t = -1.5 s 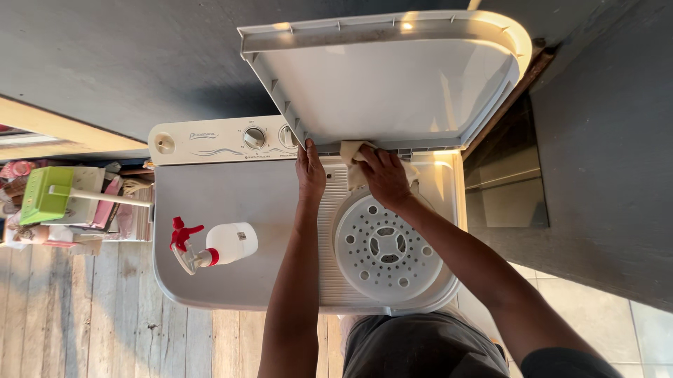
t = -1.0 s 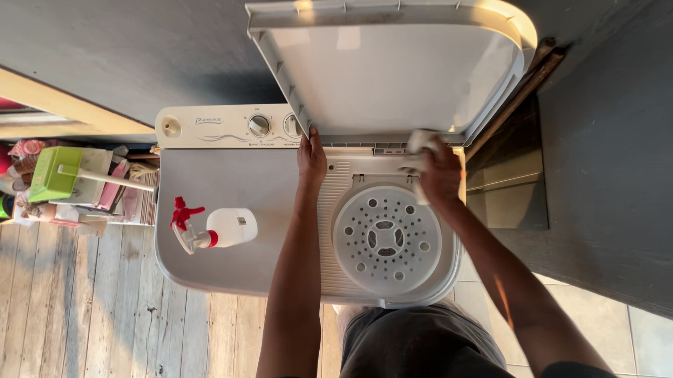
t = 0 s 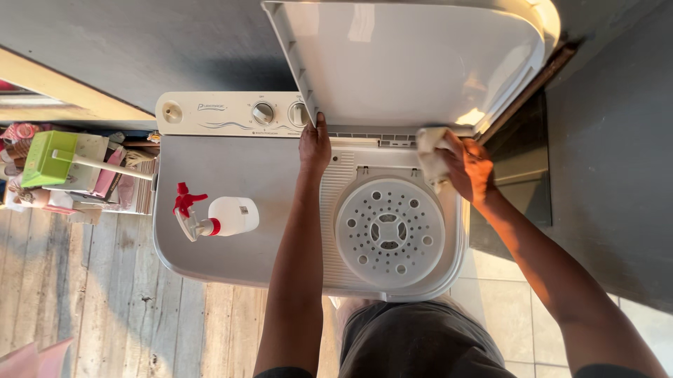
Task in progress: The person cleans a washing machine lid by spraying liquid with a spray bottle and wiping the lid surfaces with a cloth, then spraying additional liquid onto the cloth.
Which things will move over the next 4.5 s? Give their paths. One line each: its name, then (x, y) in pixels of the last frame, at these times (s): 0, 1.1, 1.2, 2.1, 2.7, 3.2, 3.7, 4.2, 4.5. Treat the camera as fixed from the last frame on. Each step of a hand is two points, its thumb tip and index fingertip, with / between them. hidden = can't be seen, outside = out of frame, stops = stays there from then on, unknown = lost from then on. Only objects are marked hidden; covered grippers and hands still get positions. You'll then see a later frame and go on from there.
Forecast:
off-white cleaning cloth: (432, 153) (331, 155) (333, 152) (433, 144) (332, 153) (429, 147) (389, 103) (315, 97) (329, 132)
left hand: (320, 113)/(320, 112) (324, 113)/(321, 114) (323, 113)/(322, 115) (321, 111)/(319, 113) (319, 112)/(319, 112) (320, 113)/(317, 113) (279, 58)/(296, 36) (257, 43)/(291, 24) (273, 44)/(298, 32)
right hand: (432, 166)/(429, 149) (340, 159)/(337, 146) (337, 155)/(332, 143) (440, 154)/(438, 136) (342, 152)/(337, 135) (434, 161)/(437, 139) (401, 128)/(404, 95) (324, 122)/(319, 96) (335, 148)/(332, 120)

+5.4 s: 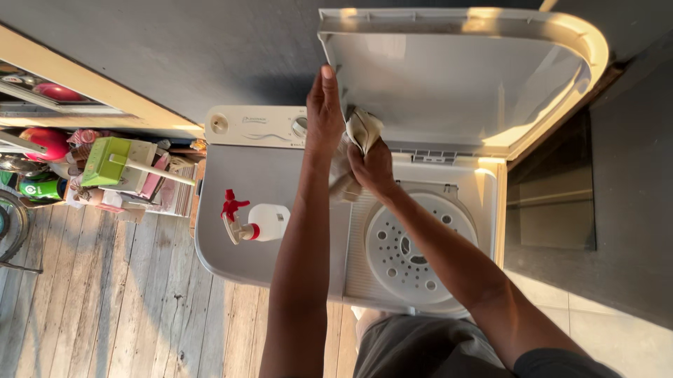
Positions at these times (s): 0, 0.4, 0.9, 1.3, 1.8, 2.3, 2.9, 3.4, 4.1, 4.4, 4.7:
off-white cleaning cloth: (357, 142) (354, 154) (360, 164) (361, 165) (361, 167) (361, 164) (360, 144) (364, 117) (356, 131) (356, 122) (364, 114)
grey hinged washing machine lid: (454, 86) (453, 86) (457, 80) (460, 86) (464, 81) (468, 79) (470, 77) (467, 79) (469, 75) (468, 86) (465, 81)
left hand: (325, 71)/(348, 73) (326, 73)/(349, 70) (328, 75)/(349, 78) (331, 71)/(353, 72) (337, 72)/(359, 73) (337, 70)/(357, 65) (337, 71)/(355, 73) (333, 67)/(356, 71) (333, 62)/(354, 69) (337, 66)/(359, 71) (339, 63)/(361, 64)
right hand: (356, 148)/(364, 136) (354, 155)/(361, 138) (360, 156)/(371, 141) (360, 157)/(368, 151) (365, 154)/(367, 154) (365, 158)/(368, 161) (362, 141)/(363, 155) (357, 129)/(357, 132) (360, 126)/(359, 120) (360, 112)/(357, 111) (359, 120)/(369, 111)

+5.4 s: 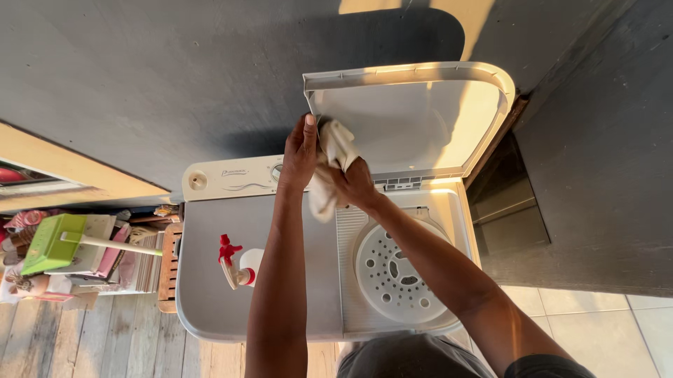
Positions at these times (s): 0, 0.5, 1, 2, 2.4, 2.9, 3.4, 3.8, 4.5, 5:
off-white cleaning cloth: (331, 163) (330, 149) (328, 145) (338, 135) (359, 130) (491, 122) (340, 131) (328, 143) (509, 131) (444, 165)
grey hinged washing machine lid: (405, 124) (409, 125) (409, 122) (403, 119) (403, 120) (395, 119) (404, 120) (406, 122) (388, 121) (389, 120)
left hand: (309, 114)/(325, 119) (310, 118)/(328, 114) (311, 116)/(327, 114) (294, 101)/(319, 104) (306, 79)/(315, 88) (303, 86)/(315, 85) (306, 84)/(316, 79) (312, 84)/(321, 81) (292, 90)/(305, 84) (297, 80)/(309, 85)
right hand: (330, 162)/(331, 153) (333, 130)/(331, 136) (328, 133)/(330, 129) (349, 105)/(331, 103) (376, 101)/(358, 93) (478, 103)/(468, 98) (365, 118)/(357, 110) (334, 119)/(321, 113) (490, 110)/(487, 114) (452, 160)/(455, 155)

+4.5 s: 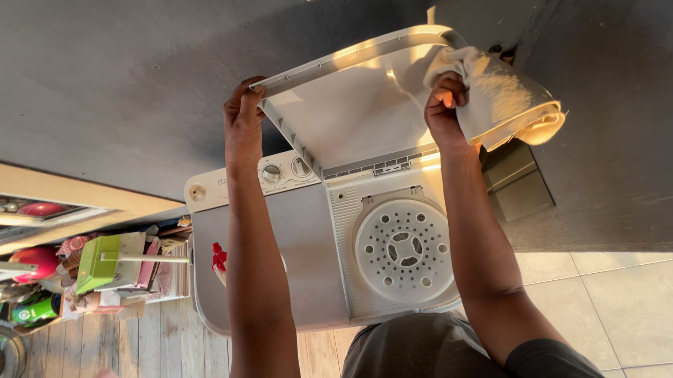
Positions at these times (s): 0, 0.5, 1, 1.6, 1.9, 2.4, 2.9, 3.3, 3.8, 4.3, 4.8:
off-white cleaning cloth: (496, 98) (433, 143) (449, 67) (449, 117) (443, 135) (432, 163) (372, 170) (352, 178) (440, 159) (335, 175) (433, 158)
left hand: (257, 91)/(271, 82) (260, 80)/(274, 82) (263, 81)/(278, 77) (269, 83)/(286, 79) (267, 81)/(283, 79) (267, 82)/(283, 85) (266, 84)/(284, 84) (268, 86)/(285, 83) (262, 86)/(283, 85) (256, 82)/(275, 82) (258, 86)/(279, 87)
right hand: (473, 78)/(470, 83) (440, 137)/(444, 131) (459, 97)/(463, 61) (450, 129)/(468, 89) (447, 151)/(462, 111) (429, 161)/(448, 150) (364, 180)/(373, 190) (360, 179)/(357, 169) (443, 173)/(445, 150) (346, 187)/(339, 169) (444, 169)/(436, 153)

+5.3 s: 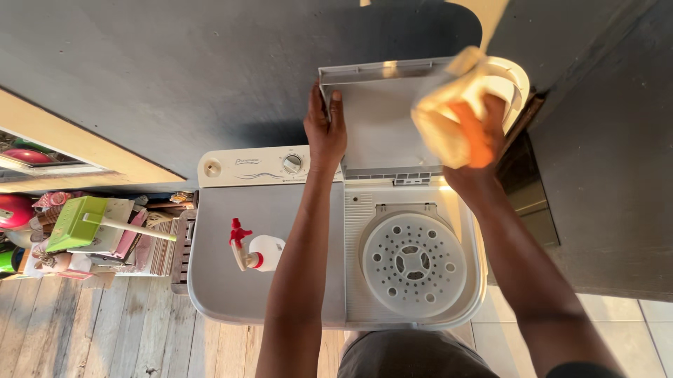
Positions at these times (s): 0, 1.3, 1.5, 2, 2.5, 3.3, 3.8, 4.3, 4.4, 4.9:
off-white cleaning cloth: (454, 110) (306, 90) (335, 86) (469, 74) (310, 88) (302, 92) (483, 78) (357, 70) (326, 77) (409, 61)
left hand: (337, 93)/(326, 75) (340, 106)/(326, 90) (336, 103)/(329, 93) (326, 93)/(328, 90) (334, 108)/(323, 94) (331, 102)/(330, 94) (322, 93)/(324, 90) (325, 92)/(322, 85) (333, 94)/(320, 78) (316, 79)/(327, 62)
right hand: (444, 134)/(451, 107) (337, 115)/(324, 81) (361, 102)/(347, 78) (470, 104)/(473, 72) (336, 102)/(330, 82) (322, 109)/(310, 82) (478, 102)/(483, 73) (367, 102)/(361, 68) (348, 102)/(340, 73) (424, 93)/(427, 56)

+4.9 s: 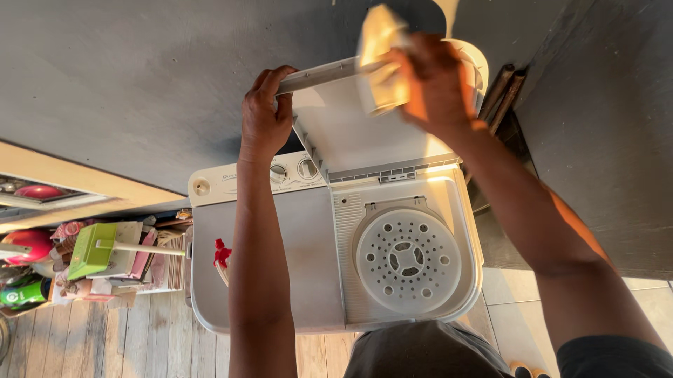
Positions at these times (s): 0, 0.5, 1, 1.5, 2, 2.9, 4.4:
off-white cleaning cloth: (382, 60) (466, 70) (446, 70) (483, 91) (447, 77) (486, 97) (459, 152)
left hand: (285, 90)/(294, 71) (379, 79)/(370, 57) (392, 75)/(382, 57) (394, 74)/(383, 58) (391, 76)/(382, 57) (392, 71)/(385, 51) (396, 72)/(387, 53)
right hand: (402, 91)/(399, 53) (470, 82)/(472, 60) (442, 105)/(445, 66) (486, 96)/(487, 71) (438, 90)/(448, 67) (473, 103)/(489, 83) (449, 153)/(472, 144)

